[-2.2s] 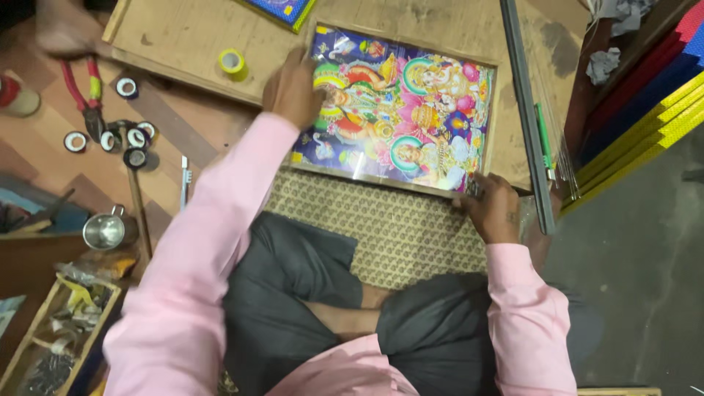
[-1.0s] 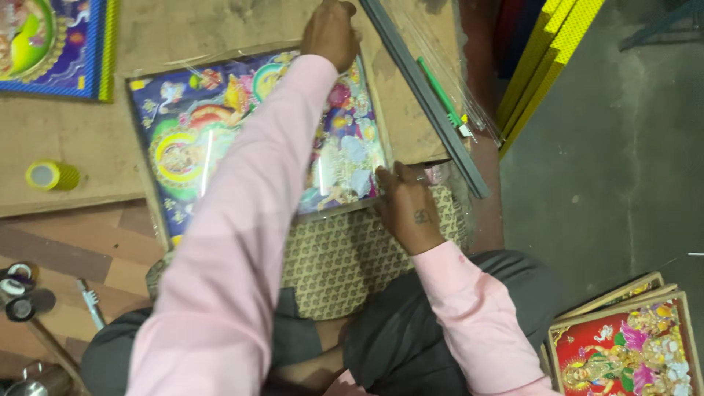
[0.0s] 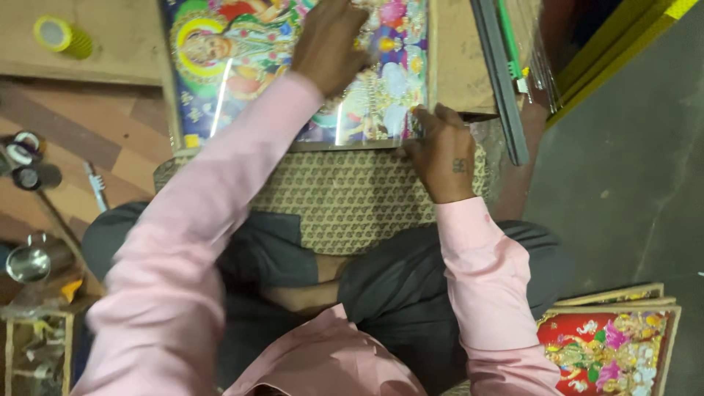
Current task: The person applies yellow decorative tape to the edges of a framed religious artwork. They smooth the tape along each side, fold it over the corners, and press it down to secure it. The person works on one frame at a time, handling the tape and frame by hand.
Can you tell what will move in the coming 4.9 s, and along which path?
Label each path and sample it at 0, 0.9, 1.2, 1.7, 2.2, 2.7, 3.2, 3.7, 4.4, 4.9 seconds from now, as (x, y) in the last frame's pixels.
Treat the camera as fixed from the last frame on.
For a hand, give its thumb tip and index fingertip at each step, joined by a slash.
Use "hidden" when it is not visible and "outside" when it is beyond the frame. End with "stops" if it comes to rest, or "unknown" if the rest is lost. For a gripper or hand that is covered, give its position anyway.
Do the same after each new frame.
wood-framed blue deity picture: (297, 55) (305, 37) (302, 34) (314, 24) (279, 67) (279, 67) (279, 67) (279, 67) (279, 67) (266, 69)
yellow dotted tape roll: (62, 36) (62, 36) (62, 36) (62, 38) (232, 112) (318, 191) (210, 167) (167, 151) (165, 151) (172, 147)
right hand: (406, 146)/(420, 107) (423, 125)/(445, 88) (429, 121)/(450, 84) (425, 122)/(448, 78) (334, 177)/(339, 137) (344, 181)/(345, 174) (442, 129)/(444, 131) (459, 127)/(458, 131) (455, 131)/(453, 137) (463, 128)/(463, 131)

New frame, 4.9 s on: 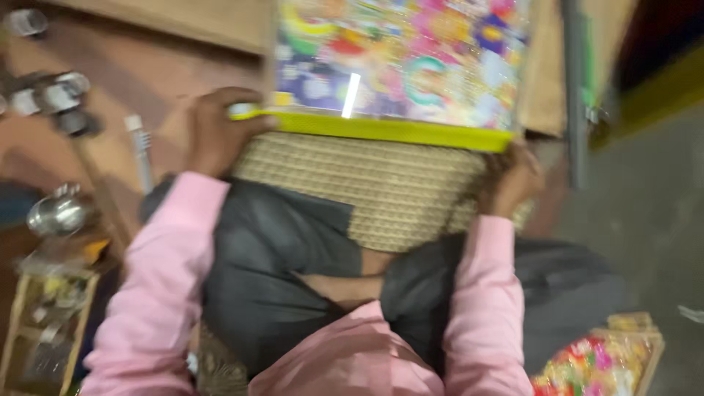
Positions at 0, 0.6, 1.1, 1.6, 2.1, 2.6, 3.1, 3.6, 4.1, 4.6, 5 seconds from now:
wood-framed blue deity picture: (398, 49) (395, 44) (395, 48) (395, 45) (392, 55) (381, 53) (378, 59) (392, 37) (399, 33) (407, 29) (413, 19)
left hand: (274, 123)/(260, 99) (272, 115)/(259, 96) (272, 114)/(261, 98) (272, 112)/(264, 100) (271, 111)/(266, 103) (271, 109)/(269, 101) (270, 109)/(264, 100) (272, 108)/(266, 70) (292, 113)/(283, 76) (297, 118)/(286, 74) (301, 104)/(289, 62)
right hand: (517, 143)/(516, 146) (519, 137)/(516, 149) (518, 138)/(515, 150) (518, 138)/(514, 148) (520, 140)/(521, 129) (308, 163)/(314, 116) (390, 159)/(437, 115) (471, 125)/(490, 117) (467, 129)/(502, 106) (470, 132)/(499, 109) (467, 126)/(498, 102)

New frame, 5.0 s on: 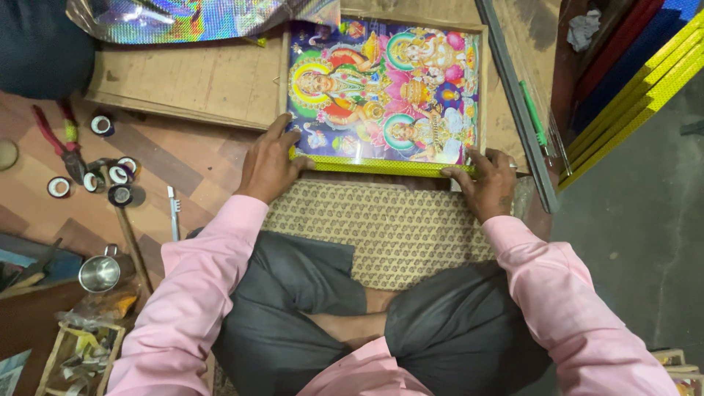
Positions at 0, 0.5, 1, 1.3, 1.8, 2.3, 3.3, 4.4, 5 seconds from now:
wood-framed blue deity picture: (383, 93) (384, 100) (383, 102) (382, 103) (384, 100) (386, 87) (385, 88) (415, 118) (467, 126)
yellow dotted tape roll: hidden hidden hidden (267, 164) (267, 164) hidden hidden hidden (426, 324)
left hand: (308, 164)/(298, 134) (312, 167)/(297, 132) (326, 172)/(306, 137) (364, 165)/(359, 140) (358, 169)/(356, 139) (301, 162)/(300, 130) (297, 159)/(300, 130) (342, 205)/(335, 174) (375, 173)/(349, 131)
right hand: (448, 171)/(470, 150) (458, 178)/(472, 155) (449, 177)/(467, 145) (377, 165)/(390, 117) (376, 168)/(389, 119) (378, 164)/(389, 115) (395, 163)/(404, 115) (428, 165)/(424, 152) (496, 182)/(499, 151)

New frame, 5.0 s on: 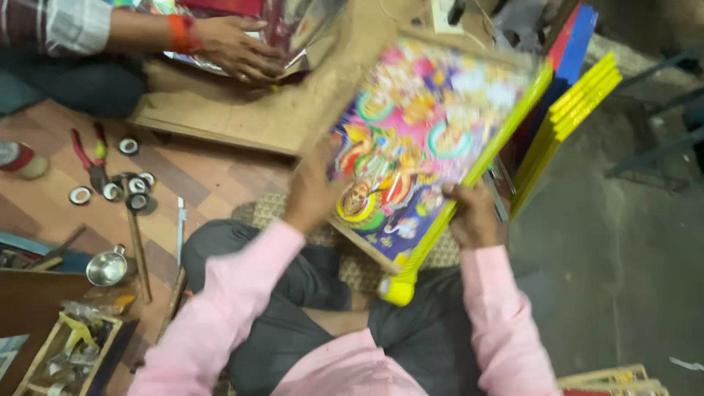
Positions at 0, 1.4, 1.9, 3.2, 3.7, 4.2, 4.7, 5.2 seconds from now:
wood-framed blue deity picture: (424, 143) (349, 166) (358, 166) (361, 171) (357, 172) (361, 178) (349, 179) (343, 175)
yellow dotted tape roll: (398, 289) hidden (484, 166) (482, 169) (486, 172) (492, 171) (473, 174) (471, 176)
left hand: (357, 178)/(338, 147) (352, 192)/(353, 175) (348, 174)/(363, 151) (327, 161)/(337, 144) (284, 154)/(280, 139) (355, 182)/(372, 157) (458, 186)/(464, 170) (464, 180)/(463, 172)
right hand: (448, 185)/(449, 164) (390, 175)/(379, 159) (374, 175)/(375, 136) (371, 166)/(372, 151) (366, 164)/(375, 150) (404, 161)/(415, 134) (485, 166)/(482, 162) (482, 168)/(474, 173)

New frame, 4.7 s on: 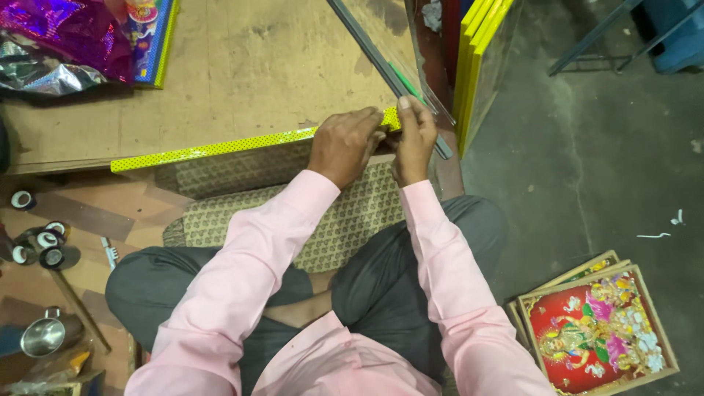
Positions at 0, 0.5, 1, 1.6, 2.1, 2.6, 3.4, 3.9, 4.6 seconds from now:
wood-framed blue deity picture: (264, 163) (257, 160) (270, 151) (248, 155) (257, 54) (276, 101) (284, 107) (283, 110) (286, 118)
yellow dotted tape roll: (394, 118) (392, 120) (405, 112) (378, 120) (419, 135) (365, 181) (356, 177) (352, 187) (216, 205)
left hand: (380, 136)/(380, 117) (386, 127)/(382, 118) (283, 144)/(267, 124) (154, 155)/(133, 138) (266, 166)/(264, 161) (240, 155)/(242, 153) (324, 192)/(317, 171) (350, 201)/(348, 193) (233, 203)/(216, 198)
right hand: (406, 104)/(405, 100) (404, 107)/(399, 115) (397, 104)/(410, 94) (294, 140)/(292, 118) (345, 28)/(346, 23) (366, 139)/(357, 144) (361, 134)/(348, 139) (356, 139)/(349, 147) (376, 148)/(372, 142)

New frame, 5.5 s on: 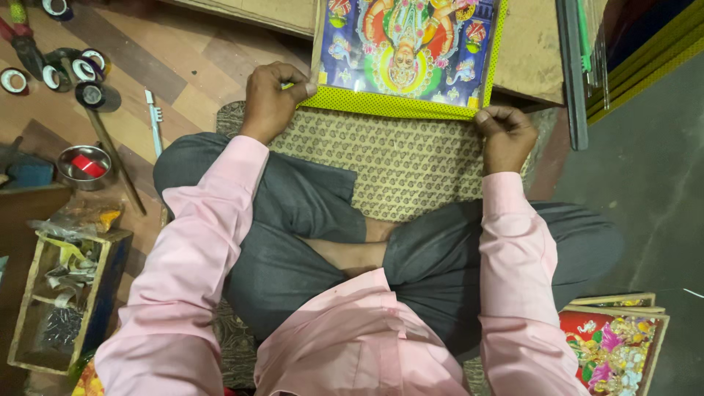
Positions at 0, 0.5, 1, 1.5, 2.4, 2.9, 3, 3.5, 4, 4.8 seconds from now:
wood-framed blue deity picture: (409, 33) (406, 35) (412, 31) (417, 28) outside outside outside (415, 41) (431, 37) (431, 34)
yellow dotted tape roll: (288, 87) (287, 85) (303, 105) (317, 112) (343, 131) (617, 234) outside hidden hidden hidden
left hand: (311, 86)/(304, 86) (311, 86)/(302, 85) (321, 95)/(313, 100) (331, 98)/(326, 102) (365, 103)/(365, 105) outside (367, 24)/outside (392, 83)/(391, 78) outside outside
right hand: (481, 116)/(487, 111) (479, 117)/(485, 112) (496, 98)/(502, 92) (353, 91)/(393, 87) (446, 81)/(462, 62) (692, 100)/outside outside (488, 32)/outside (483, 12)/outside outside

